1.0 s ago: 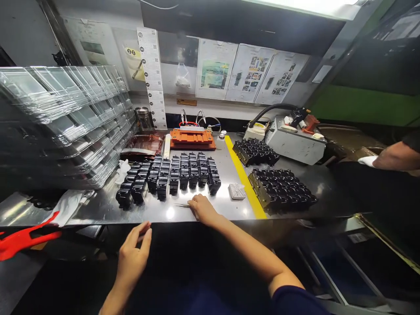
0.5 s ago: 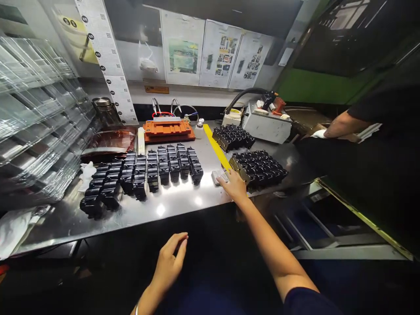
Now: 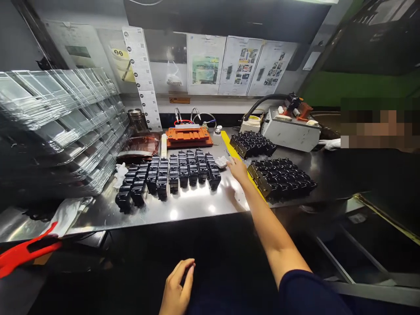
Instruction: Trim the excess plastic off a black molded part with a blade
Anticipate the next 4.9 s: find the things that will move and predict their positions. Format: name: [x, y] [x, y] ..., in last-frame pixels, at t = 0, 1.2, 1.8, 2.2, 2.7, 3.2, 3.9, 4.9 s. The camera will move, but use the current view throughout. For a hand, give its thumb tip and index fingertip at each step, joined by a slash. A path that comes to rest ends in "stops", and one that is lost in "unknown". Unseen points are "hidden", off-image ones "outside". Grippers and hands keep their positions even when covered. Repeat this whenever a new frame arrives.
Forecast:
slim metal trimming blade: hidden [205, 210] [205, 208] [217, 205] [217, 206] [219, 214] [221, 220] [221, 229]
black molded plastic part: [259, 180] [188, 249] [188, 240] [189, 239] stops
left hand: [192, 270]/[194, 263] [186, 252]/[183, 229] [183, 238]/[176, 227] stops
right hand: [230, 164]/[232, 162] [210, 213]/[204, 212] [201, 207]/[208, 212] [198, 205]/[206, 209] [199, 207]/[208, 211] [200, 220]/[211, 221] [201, 220]/[210, 224] [202, 224]/[210, 233]

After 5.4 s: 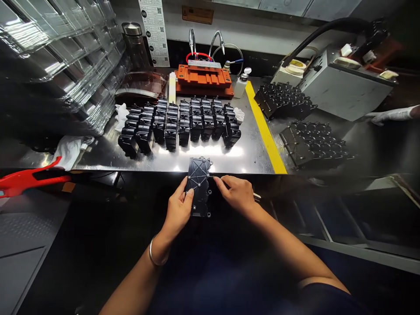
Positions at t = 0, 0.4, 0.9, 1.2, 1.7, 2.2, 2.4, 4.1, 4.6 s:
slim metal trimming blade: [235, 187] [231, 177] [213, 203] [205, 222] [207, 218] [207, 211] [213, 206] [207, 219] [209, 210]
black molded plastic part: [198, 187] [208, 204] [175, 211] [178, 218] [182, 224] [178, 226] [180, 231] [145, 207] [165, 213]
left hand: [195, 188]/[188, 177] [192, 215]/[192, 195] [180, 222]/[181, 220] [180, 217]/[174, 204] [178, 220]/[176, 209] [175, 222]/[174, 213] [178, 224]/[174, 213] [165, 207]/[147, 193] [161, 211]/[168, 205]
right hand: [215, 178]/[221, 187] [218, 188]/[217, 184] [209, 207]/[207, 198] [199, 225]/[193, 221] [199, 219]/[196, 215] [200, 210]/[197, 208] [206, 206]/[203, 203] [197, 219]/[193, 216] [202, 210]/[199, 210]

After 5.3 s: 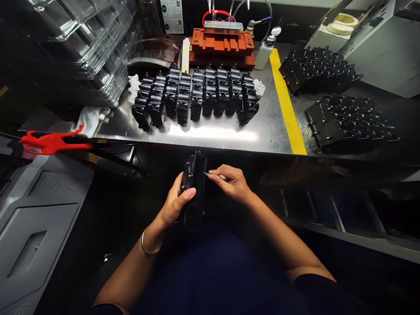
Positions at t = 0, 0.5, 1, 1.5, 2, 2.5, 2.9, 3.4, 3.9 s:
slim metal trimming blade: [219, 177] [238, 174] [240, 177] [233, 174] [233, 182] [231, 172] [248, 181] [247, 184] [248, 186]
black molded plastic part: [194, 186] [183, 209] [181, 212] [186, 209] [195, 211] [202, 192] [203, 190] [202, 195] [203, 196]
left hand: [194, 188]/[194, 172] [184, 197]/[198, 199] [184, 199]/[198, 207] [188, 198]/[201, 213] [197, 203]/[204, 191] [197, 195]/[198, 179] [195, 202]/[186, 181] [198, 207]/[192, 183] [200, 206]/[195, 186]
right hand: [211, 175]/[208, 174] [224, 183]/[220, 182] [227, 190]/[221, 188] [224, 174]/[219, 176] [220, 176]/[214, 179] [229, 175]/[224, 177] [221, 194]/[229, 187] [221, 202]/[234, 194] [221, 204]/[235, 200]

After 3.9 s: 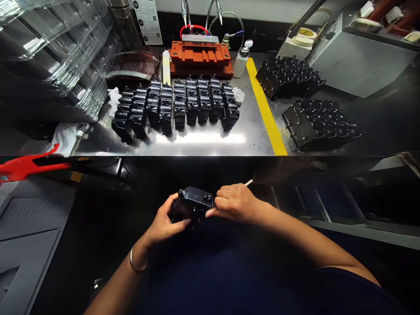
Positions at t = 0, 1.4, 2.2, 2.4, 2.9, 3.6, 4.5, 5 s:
slim metal trimming blade: [234, 193] [227, 201] [227, 204] [225, 201] [219, 196] [214, 191] [215, 221] [216, 219]
black molded plastic part: [193, 207] [192, 217] [194, 217] [196, 213] [178, 196] [184, 200] [179, 211] [185, 209]
left hand: [190, 218]/[185, 197] [185, 222]/[190, 201] [185, 218]/[193, 201] [188, 218]/[194, 199] [176, 195]/[178, 193] [180, 200]/[185, 196] [178, 218]/[185, 210] [183, 210]/[188, 207]
right hand: [208, 216]/[223, 208] [215, 237]/[219, 215] [211, 233]/[227, 217] [206, 218]/[210, 207] [201, 190]/[197, 192] [207, 190]/[208, 193] [211, 230]/[211, 228] [206, 234]/[218, 225]

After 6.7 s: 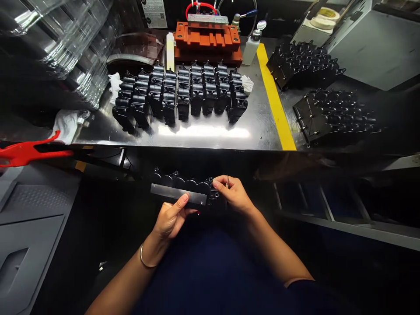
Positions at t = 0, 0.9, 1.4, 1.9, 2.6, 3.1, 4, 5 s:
slim metal trimming blade: [227, 183] [222, 201] [218, 186] [231, 182] [213, 188] [213, 188] [224, 181] [212, 196]
black molded plastic part: [184, 192] [188, 197] [188, 195] [192, 200] [177, 188] [186, 193] [184, 194] [158, 187]
left hand: [190, 195]/[192, 194] [192, 205]/[197, 201] [186, 196]/[186, 195] [184, 200]/[189, 194] [180, 195]/[180, 189] [179, 195]/[181, 189] [185, 199]/[182, 202] [180, 198]/[180, 209]
right hand: [212, 181]/[211, 186] [211, 220]/[223, 208] [216, 188]/[217, 194] [214, 194]/[219, 198] [204, 185]/[199, 192] [214, 192]/[206, 192] [220, 181]/[213, 182] [212, 198]/[206, 205]

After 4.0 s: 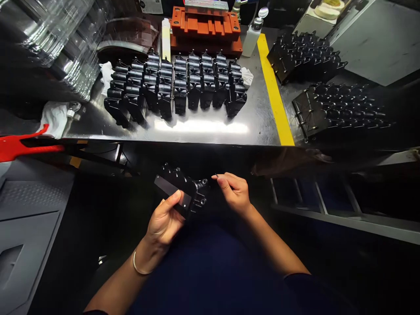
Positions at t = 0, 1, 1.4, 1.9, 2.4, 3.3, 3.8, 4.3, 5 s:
slim metal trimming blade: [220, 178] [208, 193] [207, 192] [214, 187] [226, 194] [233, 185] [231, 187] [233, 199] [217, 188]
black molded plastic part: [180, 191] [153, 184] [153, 186] [158, 189] [164, 189] [183, 194] [186, 191] [193, 197] [195, 210]
left hand: [181, 196]/[178, 199] [175, 195]/[176, 207] [177, 200]/[170, 213] [181, 197]/[181, 208] [184, 196]/[186, 199] [190, 197]/[187, 196] [191, 194]/[190, 193] [188, 190]/[192, 193] [194, 196]/[195, 197]
right hand: [217, 178]/[209, 179] [208, 195]/[202, 202] [205, 193]/[202, 205] [212, 188]/[206, 188] [206, 196]/[208, 201] [205, 223]/[220, 200] [205, 214]/[223, 202] [210, 217]/[205, 197] [211, 193]/[203, 186]

